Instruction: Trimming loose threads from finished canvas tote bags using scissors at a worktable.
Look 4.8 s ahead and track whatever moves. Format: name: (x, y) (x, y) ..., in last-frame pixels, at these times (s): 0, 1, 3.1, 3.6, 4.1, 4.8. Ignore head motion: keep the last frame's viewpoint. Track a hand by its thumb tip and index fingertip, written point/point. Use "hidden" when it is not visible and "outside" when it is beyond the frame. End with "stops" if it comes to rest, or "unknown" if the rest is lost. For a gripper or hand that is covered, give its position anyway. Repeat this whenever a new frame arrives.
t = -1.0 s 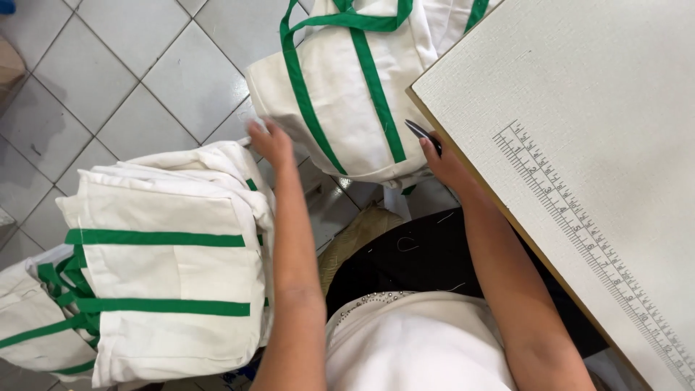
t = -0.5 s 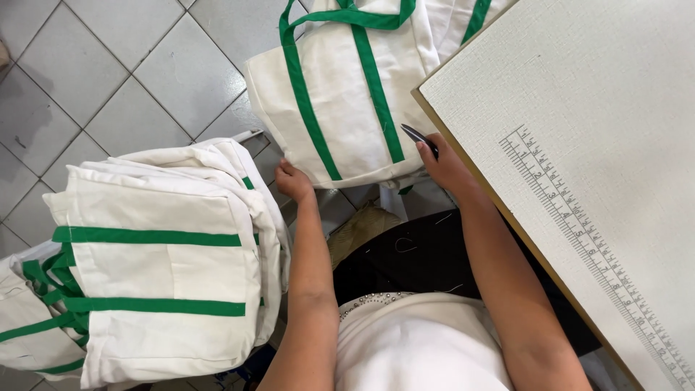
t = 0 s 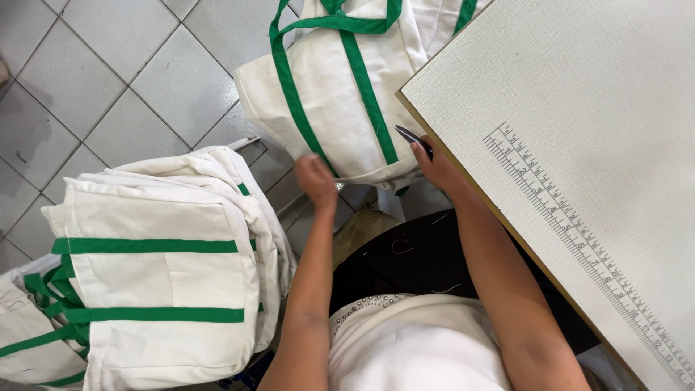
white canvas tote bag with green handles: (326, 100) (326, 98) outside outside outside (642, 147)
black scissors: (418, 142) (415, 141) hidden outside outside outside
left hand: (315, 157)/(316, 163) (382, 171)/(380, 171) outside (596, 293)/outside unknown

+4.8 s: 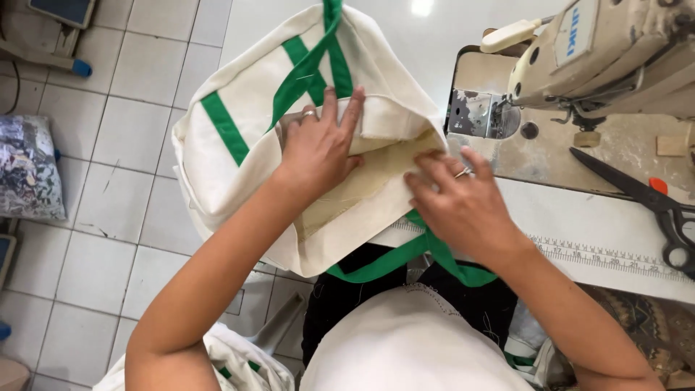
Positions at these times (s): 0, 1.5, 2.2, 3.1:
white canvas tote bag with green handles: (304, 147) (329, 134) (340, 134) (358, 136)
left hand: (358, 165)/(359, 88) (412, 140)/(399, 119) (442, 196)/(446, 193) (434, 184)/(431, 192)
right hand: (414, 197)/(409, 180) (503, 238)/(495, 232) (466, 214)/(465, 210) (627, 212)/(647, 178)

